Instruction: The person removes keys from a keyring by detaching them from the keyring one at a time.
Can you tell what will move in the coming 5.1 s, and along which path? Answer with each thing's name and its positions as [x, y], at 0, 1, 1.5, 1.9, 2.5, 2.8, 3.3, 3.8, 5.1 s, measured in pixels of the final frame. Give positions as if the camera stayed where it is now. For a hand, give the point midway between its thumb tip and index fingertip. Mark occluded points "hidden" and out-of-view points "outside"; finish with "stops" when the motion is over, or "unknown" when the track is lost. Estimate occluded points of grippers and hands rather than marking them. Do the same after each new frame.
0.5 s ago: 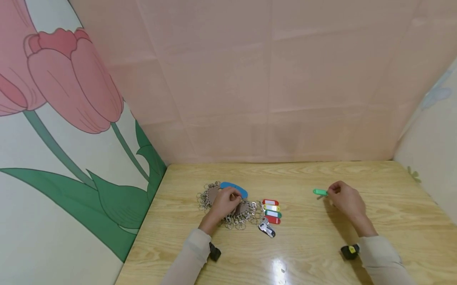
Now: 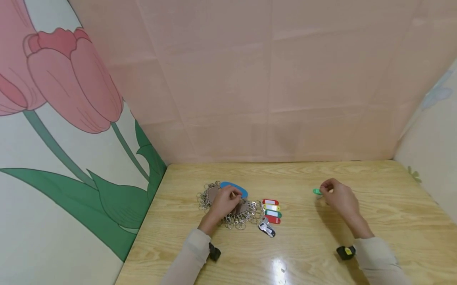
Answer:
left hand: [250, 195] [261, 194] [264, 197] [265, 199] [266, 201] [267, 202] [268, 203] [268, 203] [267, 199]
right hand: [331, 188] [307, 189] [294, 192] [284, 196] [275, 200] [272, 201] [271, 202] [271, 203] [268, 199]

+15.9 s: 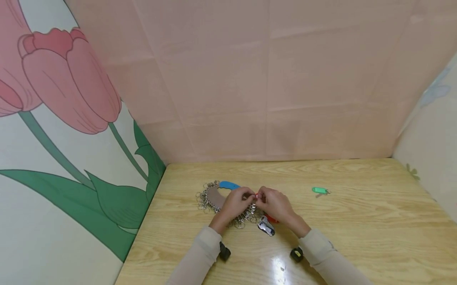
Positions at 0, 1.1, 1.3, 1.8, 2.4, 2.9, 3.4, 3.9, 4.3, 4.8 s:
key with red tag: [258, 196] [258, 198] [258, 198] [258, 198] [259, 198] [262, 196] [268, 191] [273, 190] [276, 189] [280, 189]
right hand: [267, 201] [267, 199] [267, 198] [268, 197] [270, 195] [273, 193] [279, 188] [284, 185] [288, 184] [292, 183]

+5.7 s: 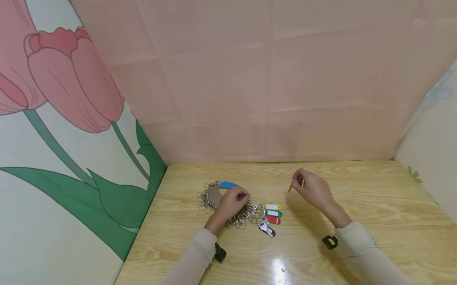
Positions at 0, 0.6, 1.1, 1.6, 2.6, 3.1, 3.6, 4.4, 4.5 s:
key with red tag: [291, 187] [298, 184] [304, 183] [309, 183] [320, 189] [324, 189] [329, 190] stops
right hand: [303, 182] [310, 178] [316, 177] [321, 176] [334, 183] [343, 187] [351, 193] stops

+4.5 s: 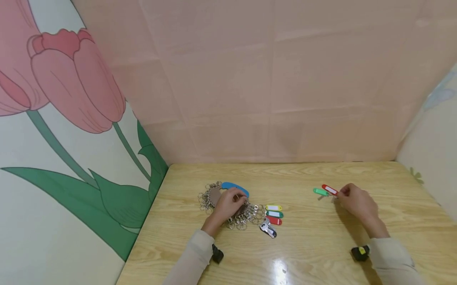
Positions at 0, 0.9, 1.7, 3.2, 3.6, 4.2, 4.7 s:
left hand: [255, 198] [256, 199] [265, 202] [270, 208] stops
right hand: [350, 194] [325, 193] [301, 197] [275, 208] [274, 209] [274, 208] [272, 205]

